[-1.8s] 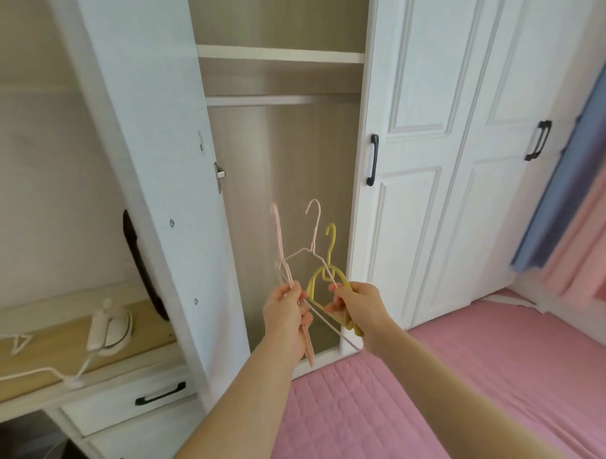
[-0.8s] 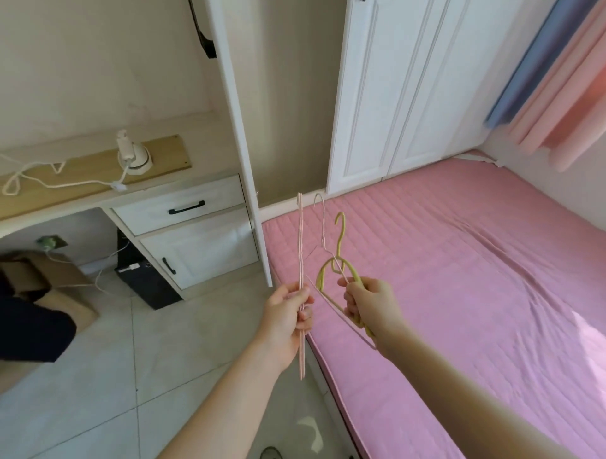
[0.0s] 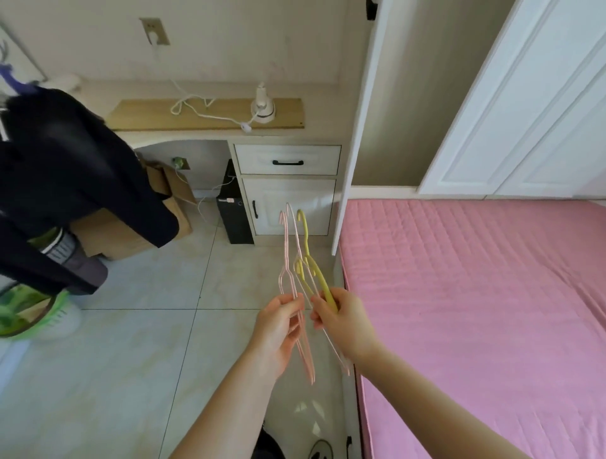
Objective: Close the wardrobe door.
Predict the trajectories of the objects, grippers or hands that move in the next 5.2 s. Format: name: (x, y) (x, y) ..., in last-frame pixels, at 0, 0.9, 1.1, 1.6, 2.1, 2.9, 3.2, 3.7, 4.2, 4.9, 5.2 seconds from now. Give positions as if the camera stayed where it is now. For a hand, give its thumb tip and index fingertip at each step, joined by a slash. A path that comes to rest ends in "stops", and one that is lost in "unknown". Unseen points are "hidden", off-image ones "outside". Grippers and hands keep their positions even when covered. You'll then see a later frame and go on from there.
bunch of pink and yellow hangers: (305, 284) (205, 207) (210, 195) (266, 155) (313, 134) (312, 100) (317, 96) (325, 89) (321, 105) (322, 115) (323, 116)
left hand: (305, 298)/(306, 297) (189, 187)/(198, 190) (196, 174)/(203, 171) (257, 131)/(260, 124) (304, 103)/(312, 103) (302, 50)/(308, 48) (314, 48)/(317, 48) (308, 61)/(312, 61) (296, 85)/(300, 84) (294, 105)/(289, 107) (294, 108)/(290, 109)
right hand: (315, 298)/(313, 311) (194, 210)/(194, 212) (201, 203)/(206, 203) (256, 138)/(255, 147) (302, 112)/(296, 115) (306, 87)/(300, 87) (312, 85)/(307, 86) (321, 94)/(316, 93) (316, 109)/(316, 108) (316, 114)/(317, 119) (315, 112)/(318, 117)

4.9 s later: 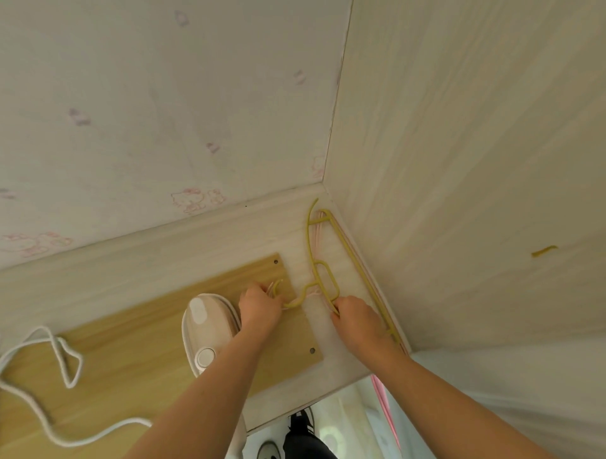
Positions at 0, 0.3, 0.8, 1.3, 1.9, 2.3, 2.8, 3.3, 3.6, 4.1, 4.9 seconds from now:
bunch of pink and yellow hangers: (331, 276) (333, 277) (336, 283) (344, 299) stops
white wardrobe door with black handle: (540, 393) (540, 393) (540, 393) (540, 393) (540, 393) (540, 393) (540, 393) outside outside outside (586, 89)
left hand: (280, 296)/(267, 291) (282, 297)/(270, 295) (282, 308)/(278, 289) (316, 425)/(323, 383) outside outside unknown
right hand: (335, 308)/(339, 316) (334, 309)/(337, 308) (357, 325)/(354, 318) outside/(390, 422) outside unknown

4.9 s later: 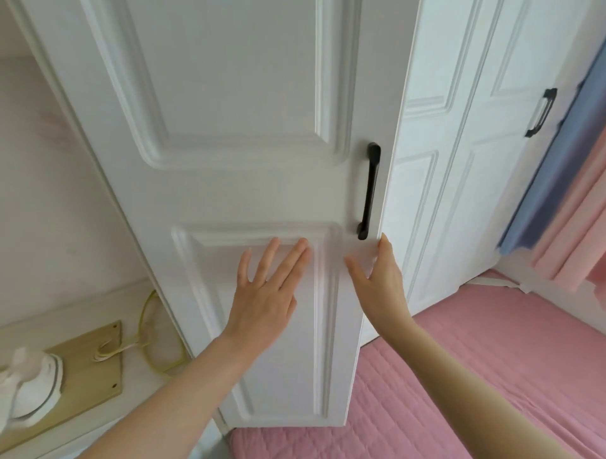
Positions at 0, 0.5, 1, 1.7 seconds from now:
white wardrobe door with black handle: (246, 194) (238, 181) (227, 180) (226, 178)
left hand: (282, 286)/(301, 247) (253, 233)/(255, 198) (257, 224)/(254, 193) (257, 222)/(254, 189)
right hand: (349, 256)/(373, 232) (296, 237)/(327, 185) (286, 223)/(310, 176) (284, 221)/(306, 174)

